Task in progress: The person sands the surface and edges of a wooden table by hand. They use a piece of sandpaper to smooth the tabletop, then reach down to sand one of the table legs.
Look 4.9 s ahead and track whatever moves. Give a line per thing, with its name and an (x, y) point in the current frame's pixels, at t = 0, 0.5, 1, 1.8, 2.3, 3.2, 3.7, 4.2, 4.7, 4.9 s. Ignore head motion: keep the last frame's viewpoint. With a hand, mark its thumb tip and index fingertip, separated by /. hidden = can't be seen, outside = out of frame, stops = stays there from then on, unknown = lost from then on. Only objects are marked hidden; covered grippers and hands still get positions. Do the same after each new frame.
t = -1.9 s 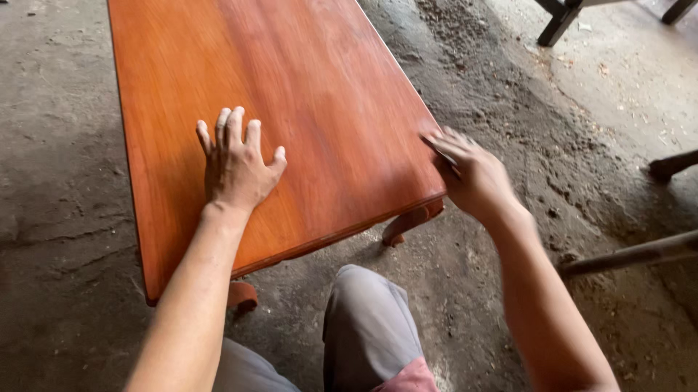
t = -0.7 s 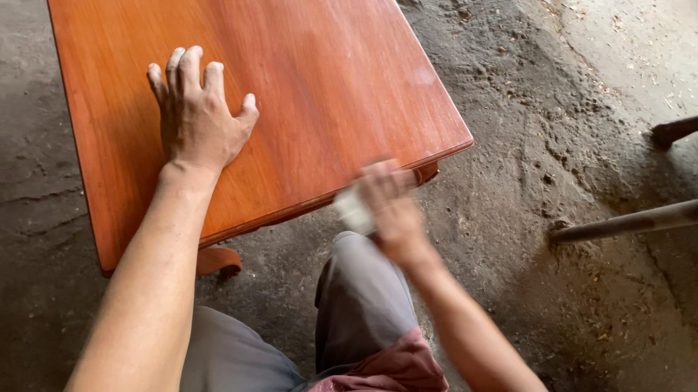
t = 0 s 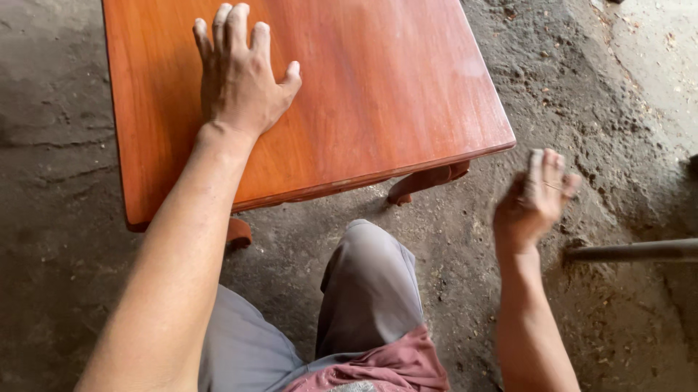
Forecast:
large worn grey sandpaper: (528, 183) (379, 191) (484, 156) (395, 197) (298, 227) (291, 215) (297, 216) (306, 217) (299, 217) (327, 216)
left hand: (290, 67)/(260, 36) (299, 68)/(265, 33) (305, 79)/(279, 34) (311, 90)/(299, 36) (360, 124)/(383, 80) (356, 124)/(384, 78) stops
right hand: (532, 163)/(533, 144) (366, 197)/(359, 183) (483, 174)/(486, 160) (399, 188)/(399, 191) (304, 215)/(312, 221) (308, 210)/(318, 217) (319, 200)/(329, 210) (320, 200)/(315, 205) (316, 197)/(313, 203) (331, 198)/(328, 203)

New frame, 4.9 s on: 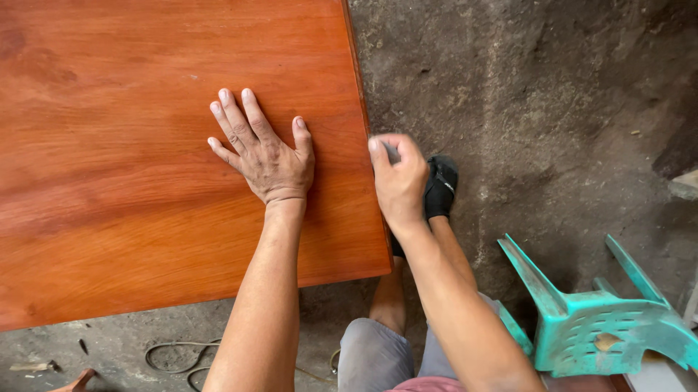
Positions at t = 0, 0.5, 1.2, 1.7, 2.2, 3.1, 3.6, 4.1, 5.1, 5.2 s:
large worn grey sandpaper: (390, 154) (390, 145) (386, 115) (382, 102) (377, 84) (381, 87) (348, 50) (348, 49) (394, 135) (399, 192)
right hand: (375, 149)/(377, 149) (370, 137)/(373, 137) (367, 105)/(371, 106) (366, 93)/(369, 94) (361, 72)/(363, 74) (398, 80)/(383, 76) (345, 52)/(352, 15) (350, 51)/(355, 14) (401, 139)/(392, 137) (403, 198)/(395, 195)

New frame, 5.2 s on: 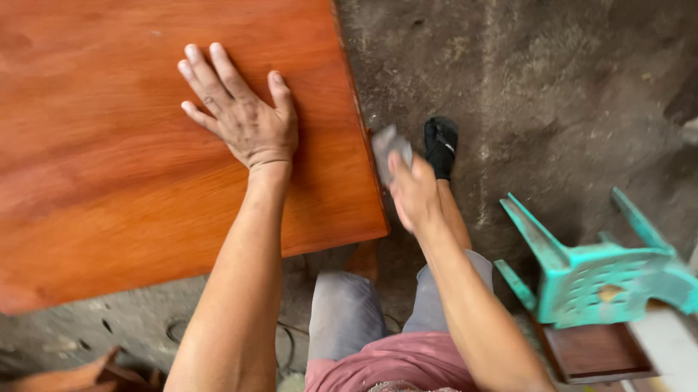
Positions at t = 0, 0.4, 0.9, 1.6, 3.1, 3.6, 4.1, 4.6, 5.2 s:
large worn grey sandpaper: (389, 152) (391, 198) (395, 214) (391, 199) (370, 125) (427, 213) (442, 272) outside outside
left hand: (272, 73)/(211, 44) (263, 63)/(203, 36) (259, 64)/(201, 36) (266, 64)/(205, 37) (264, 69)/(203, 42) (262, 66)/(201, 40) (381, 208)/(374, 172) (453, 377)/(458, 356) outside
right hand: (393, 158)/(386, 156) (387, 216)/(393, 200) (391, 212)/(395, 209) (384, 197)/(387, 191) (367, 126)/(371, 123) (414, 210)/(431, 206) (434, 276)/(449, 276) outside outside

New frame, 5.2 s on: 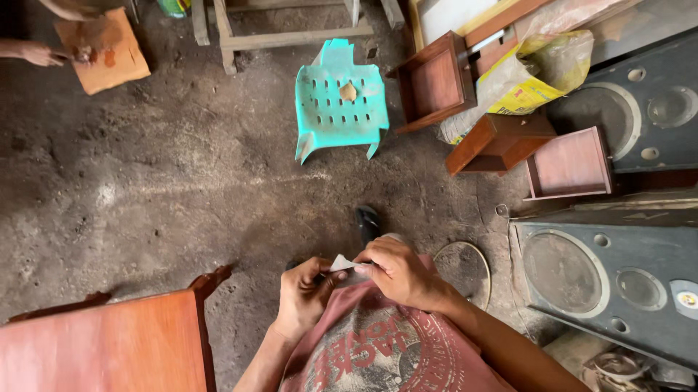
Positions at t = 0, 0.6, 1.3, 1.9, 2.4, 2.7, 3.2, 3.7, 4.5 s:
large worn grey sandpaper: (341, 264) (351, 180) (371, 152) (437, 149) (523, 114) (522, 116) (509, 115) stops
tan sandpaper scrap: (348, 91) (348, 91) (372, 106) (489, 109) (576, 47) hidden hidden hidden (539, 76)
left hand: (339, 274)/(336, 271) (345, 179)/(341, 182) (366, 155)/(362, 159) (432, 152)/(428, 150) (517, 117)/(515, 107) (513, 118)/(511, 107) (501, 116)/(501, 107) (503, 116)/(506, 110) (503, 116)/(504, 114)
right hand: (360, 266)/(361, 261) (392, 151)/(396, 144) (370, 100)/(370, 104) (492, 111)/(490, 104) (573, 58)/(580, 46) (527, 96)/(530, 91) (524, 87)/(522, 78) (542, 78)/(533, 86) (493, 84)/(497, 80)

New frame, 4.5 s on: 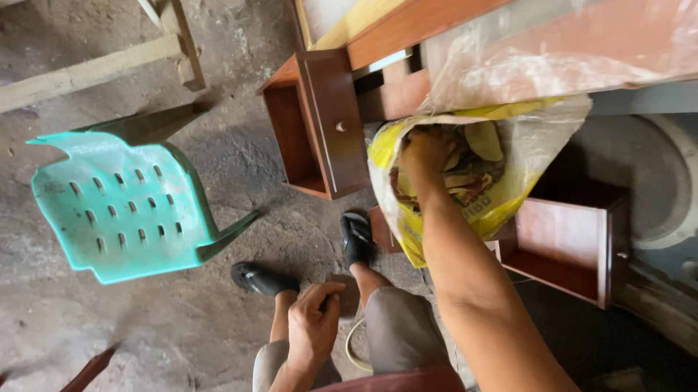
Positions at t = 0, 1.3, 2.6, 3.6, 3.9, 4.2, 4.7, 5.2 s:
large worn grey sandpaper: (342, 295) (368, 274) (398, 225) (367, 263) (267, 278) (188, 354) outside outside
small dark grey sandpaper: hidden (471, 179) hidden (413, 226) (335, 254) (219, 332) outside outside
pale yellow sandpaper scrap: hidden hidden (463, 242) (441, 137) (441, 137) hidden hidden hidden
left hand: (333, 292)/(339, 283) (354, 271)/(361, 263) (395, 226)/(383, 246) (370, 261)/(365, 257) (293, 294)/(272, 277) (208, 361)/(188, 347) outside outside
right hand: (400, 129)/(408, 118) (480, 175)/(475, 171) (482, 222)/(476, 219) (418, 229)/(409, 232) (343, 256)/(349, 260) (244, 331)/(246, 332) outside outside

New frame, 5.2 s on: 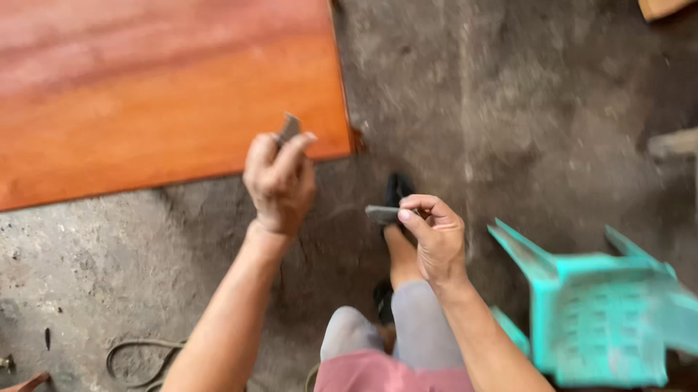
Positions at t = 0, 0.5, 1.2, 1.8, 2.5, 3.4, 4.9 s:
large worn grey sandpaper: (287, 131) (248, 32) (245, 28) (246, 21) (245, 27) stops
small dark grey sandpaper: (384, 213) (378, 121) (358, 119) (361, 123) (358, 116) (347, 30) (380, 113)
left hand: (295, 155)/(304, 143) (301, 51)/(270, 19) (297, 50)/(269, 14) stops
right hand: (403, 212)/(403, 204) (375, 108)/(376, 104) (349, 116)/(352, 119) (354, 111)/(356, 116) (349, 103)/(351, 110) (339, 21)/(344, 36) (386, 105)/(369, 106)

